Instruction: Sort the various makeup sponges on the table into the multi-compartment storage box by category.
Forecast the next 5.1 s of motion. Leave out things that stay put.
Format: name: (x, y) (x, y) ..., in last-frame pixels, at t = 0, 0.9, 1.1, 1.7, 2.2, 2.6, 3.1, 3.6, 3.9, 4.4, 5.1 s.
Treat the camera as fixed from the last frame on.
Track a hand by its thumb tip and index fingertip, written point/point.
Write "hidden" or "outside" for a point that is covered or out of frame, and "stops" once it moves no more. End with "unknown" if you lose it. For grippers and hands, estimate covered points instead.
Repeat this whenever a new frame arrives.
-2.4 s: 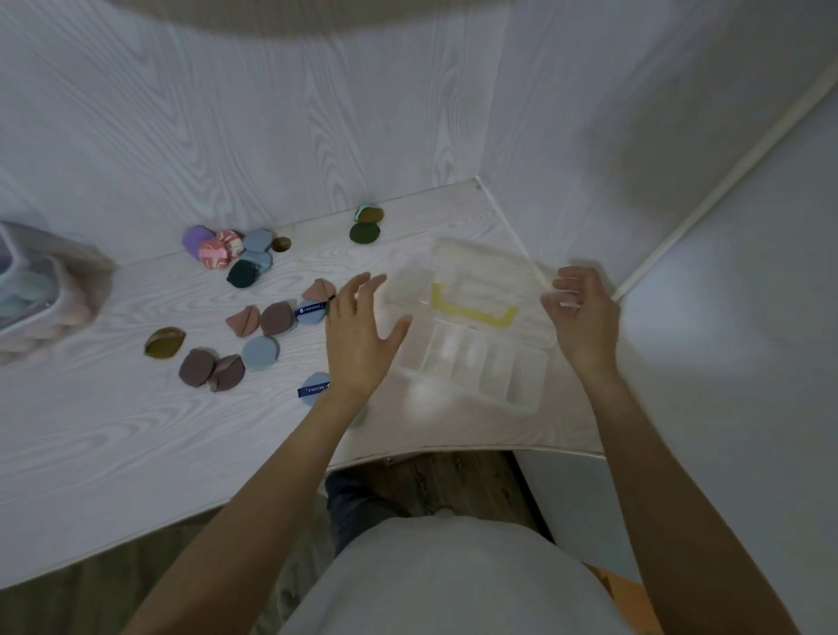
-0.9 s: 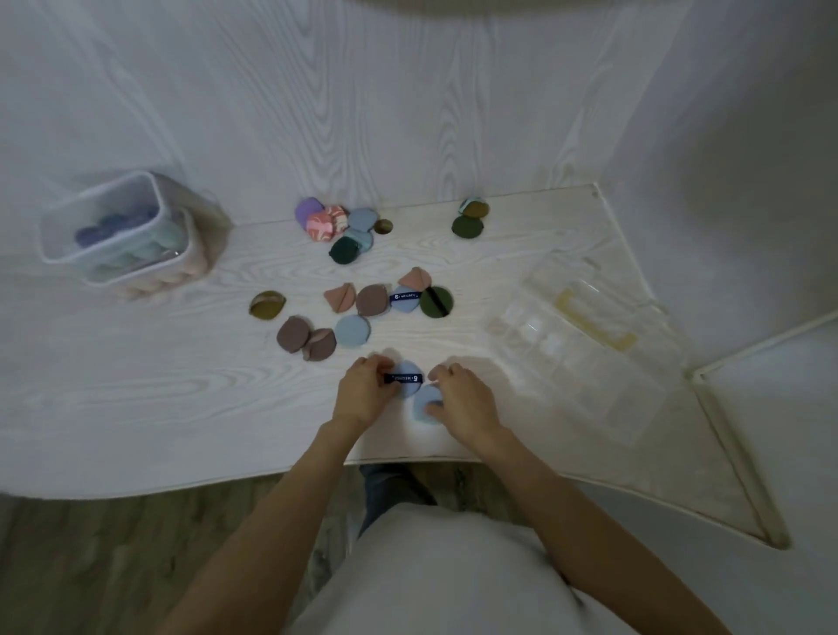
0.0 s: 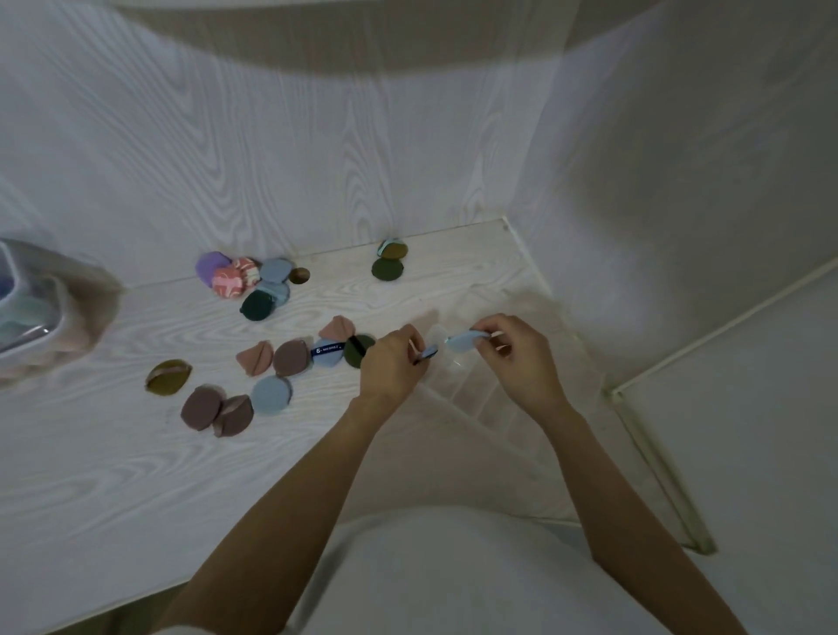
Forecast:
blue round puff with navy ribbon: (426, 354) (414, 363) (412, 367) (415, 356) (418, 350) stops
light blue round puff: (465, 340) (424, 365) (417, 370) (422, 360) (424, 356) stops
blue round puff with navy ribbon: (327, 351) (327, 351) (327, 351) (329, 350) (381, 345) (429, 340) (414, 326) (436, 344) (424, 352) (412, 347) (412, 347)
light blue round puff: (271, 394) (271, 394) (271, 394) (271, 394) (271, 394) (271, 394) (271, 394) (271, 394) (271, 394) (271, 394) (231, 383)
left hand: (430, 353)/(416, 348) (410, 366)/(410, 355) (397, 356)/(397, 348) (321, 348)/(313, 332) (372, 341)/(372, 334) (424, 344)/(421, 337) (408, 325)/(405, 320) (441, 340)/(427, 345) (413, 352)/(410, 334) (362, 352)/(363, 336) (218, 386)/(206, 387)
right hand: (480, 339)/(473, 332) (429, 357)/(423, 356) (423, 351)/(421, 350) (428, 345)/(423, 329) (434, 339)/(436, 336) (447, 327)/(442, 322) (443, 334)/(436, 334) (448, 333)/(438, 330) (436, 346)/(431, 347) (428, 323)/(419, 321) (263, 277)/(259, 270)

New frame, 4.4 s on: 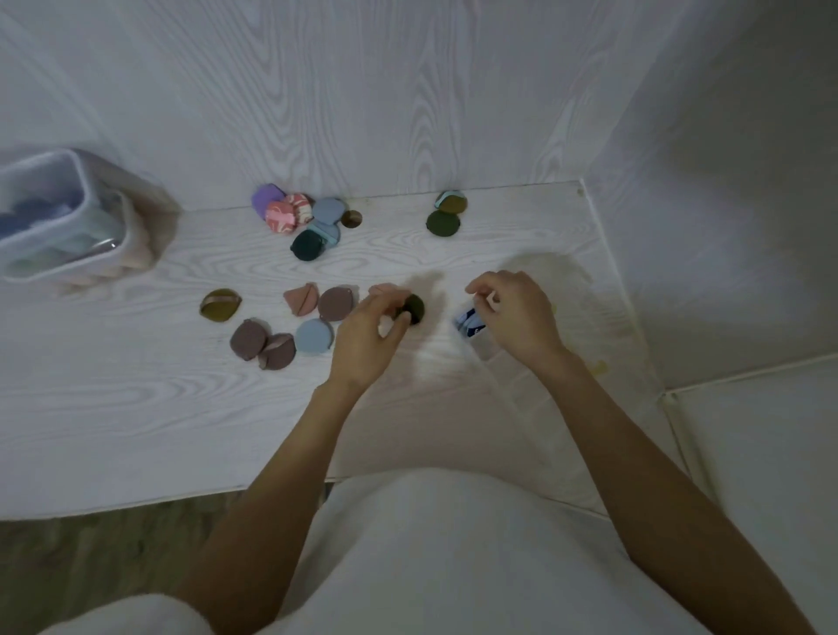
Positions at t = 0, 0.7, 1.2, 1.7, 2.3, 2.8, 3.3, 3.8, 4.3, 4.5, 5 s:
light blue round puff: (313, 336) (278, 322) (256, 307) (428, 325) hidden hidden hidden (458, 343) stops
light blue round puff: (327, 209) (327, 218) (327, 225) (498, 320) (546, 317) (478, 326) (454, 330) (456, 338) stops
light blue puff with pale ribbon: (323, 233) (323, 233) (323, 233) (323, 233) (323, 233) (323, 233) (323, 233) (323, 233) (323, 233) (323, 233) (351, 240)
left hand: (407, 314)/(410, 296) (264, 323)/(252, 321) (240, 302)/(236, 299) (416, 317)/(410, 312) (503, 347)/(498, 357) (472, 361)/(489, 346) (453, 351)/(460, 341) (351, 294)/(358, 285) (331, 240)/(324, 232) (336, 252)/(340, 251) (347, 246)/(335, 237)
right hand: (480, 292)/(470, 288) (314, 217)/(311, 209) (326, 241)/(332, 226) (501, 335)/(503, 313) (562, 326)/(564, 307) (499, 323)/(493, 319) (477, 339)/(467, 332) (467, 316)/(468, 320) (459, 290)/(447, 291) (457, 294)/(444, 294) (455, 295)/(443, 295)

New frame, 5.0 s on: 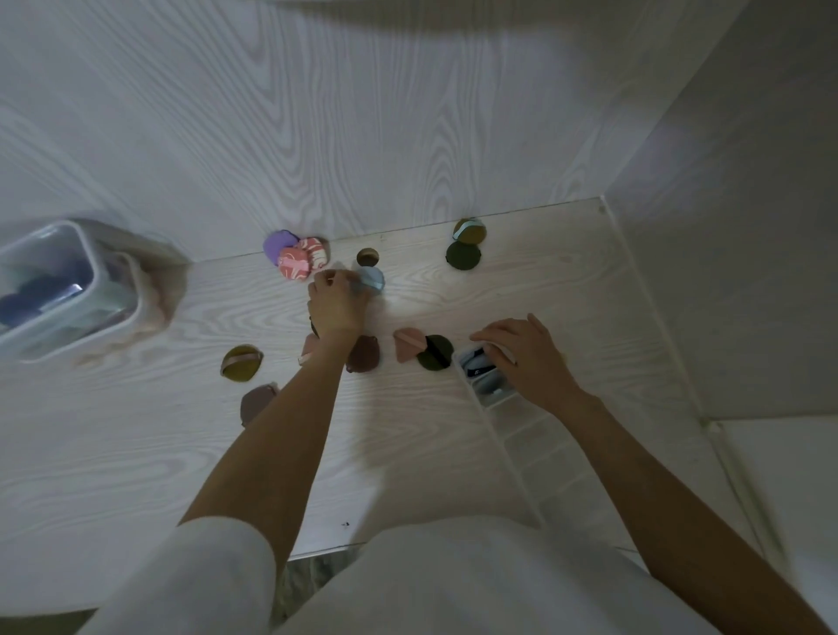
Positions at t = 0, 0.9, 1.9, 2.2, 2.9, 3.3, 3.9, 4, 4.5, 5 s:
light blue puff with pale ribbon: (369, 279) (492, 358) (495, 372) (498, 369) (491, 370) (498, 373) (492, 384) stops
brown puff with blue ribbon: (363, 354) (363, 354) (363, 354) (363, 354) (363, 354) (363, 354) (363, 354) (366, 351) (381, 337) (401, 337)
left hand: (367, 288)/(353, 279) (481, 351)/(480, 338) (485, 376)/(489, 367) (490, 379)/(495, 375) (489, 370)/(483, 365) (506, 381)/(503, 382) (425, 358)/(426, 350) (390, 359)/(389, 344) (383, 351)/(384, 327) (388, 338)/(366, 319)
right hand: (489, 342)/(474, 338) (519, 389)/(508, 375) (519, 384)/(510, 381) (526, 379)/(518, 380) (503, 371)/(507, 369) (514, 382)/(515, 384) (511, 378)/(511, 378) (506, 378)/(511, 380) stops

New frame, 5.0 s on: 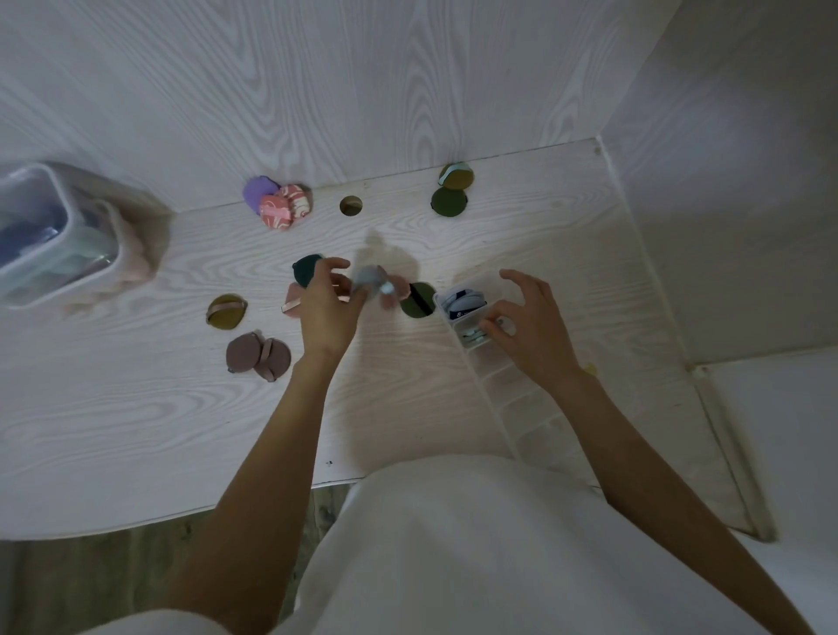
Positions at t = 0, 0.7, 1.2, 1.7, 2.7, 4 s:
gray-blue puff: (368, 279) (479, 307) (476, 316) (476, 316) hidden (429, 292)
brown puff with blue ribbon: (381, 284) (401, 282) (401, 282) (401, 282) (397, 280) (245, 373)
brown puff with brown ribbon: (272, 359) (272, 359) (272, 359) (272, 359) (272, 359) (316, 343)
left hand: (366, 284)/(344, 265) (473, 319)/(472, 311) (476, 317)/(473, 318) (465, 328)/(468, 318) (393, 279)/(382, 246) (244, 374)/(235, 371)
right hand: (483, 323)/(489, 325) (493, 324)/(492, 322) (490, 332)/(493, 327) (500, 331)/(499, 323) (425, 298)/(422, 285) (317, 341)/(324, 332)

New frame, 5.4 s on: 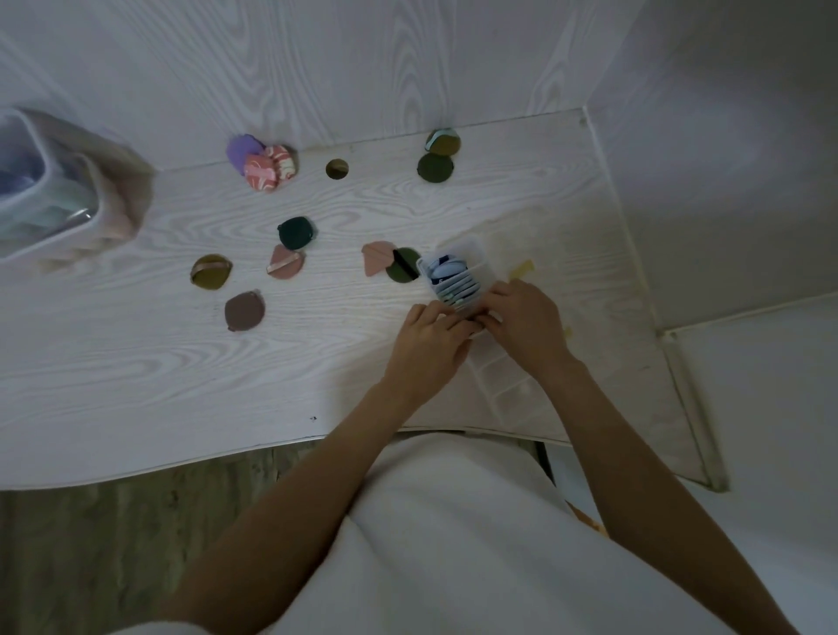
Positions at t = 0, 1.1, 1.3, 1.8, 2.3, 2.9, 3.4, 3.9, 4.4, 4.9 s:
brown puff with blue ribbon: (471, 318) (396, 288) stops
brown puff with brown ribbon: (478, 314) (398, 283) stops
plain brown puff: (245, 310) (263, 320) (280, 304) (412, 272) (410, 287) (400, 288) (396, 273) stops
dark teal puff: (296, 232) (296, 232) (296, 232) (296, 232) (296, 232) (296, 232) (298, 232) (298, 217) (428, 317) (429, 333)
green puff with black ribbon: (403, 264) (403, 264) (403, 264) (403, 264) (403, 264) (403, 264) (360, 238) (353, 218) (464, 283) (433, 309)
left hand: (467, 336)/(474, 327) (267, 321)/(253, 296) (296, 305)/(295, 292) (401, 266)/(411, 250) (407, 286)/(415, 280) (385, 288)/(393, 279) (289, 225)/(283, 204) (290, 214)/(285, 201) (420, 321)/(425, 310) (410, 348)/(418, 332)
right hand: (479, 317)/(477, 315) (402, 305)/(405, 292) (426, 315)/(414, 299) (431, 314)/(422, 303) (428, 294)/(425, 292) (422, 291)/(419, 287) (352, 225)/(353, 206) (347, 210)/(345, 204) (472, 292)/(474, 282) (442, 310)/(439, 304)

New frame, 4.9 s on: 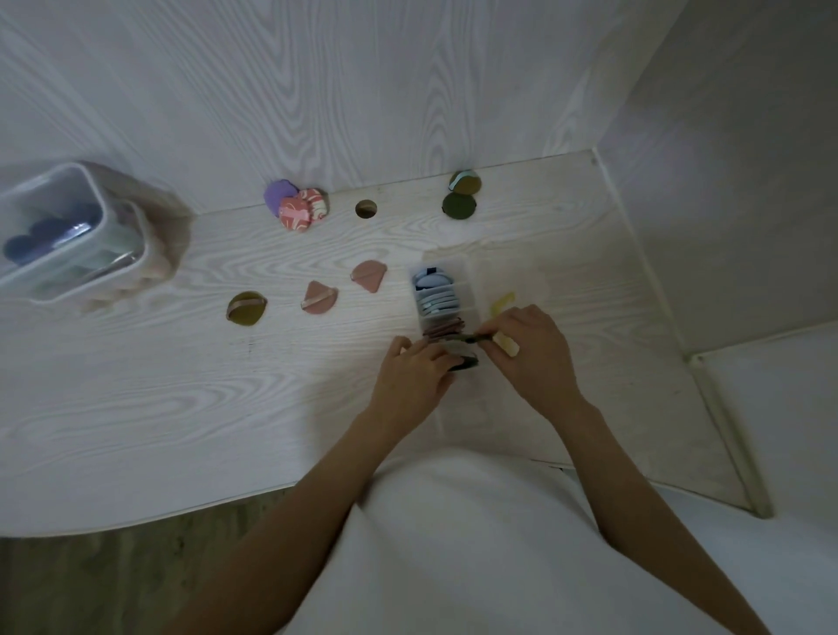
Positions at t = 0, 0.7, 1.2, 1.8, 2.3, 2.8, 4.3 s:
dark teal puff: (462, 363) (444, 343) (447, 336) (450, 337) (445, 339) (449, 344) (443, 343)
green puff with black ribbon: (469, 339) (449, 337) stops
plain green puff: (458, 204) (458, 204) (457, 204) (476, 252) (440, 324) (446, 333) (445, 333)
olive puff with light blue ribbon: (465, 182) (465, 182) (465, 182) (465, 182) (465, 182) (465, 182) (388, 280)
left hand: (447, 378)/(455, 362) (424, 342)/(427, 341) (424, 333)/(436, 327) (429, 335)/(438, 332) (432, 346)/(439, 341) (434, 349)/(443, 342) (249, 303)/(234, 299)
right hand: (481, 339)/(479, 333) (459, 309)/(455, 306) (458, 210)/(473, 195) (485, 260)/(492, 242) (456, 323)/(452, 323) (464, 338)/(469, 336) (385, 274)/(373, 271)

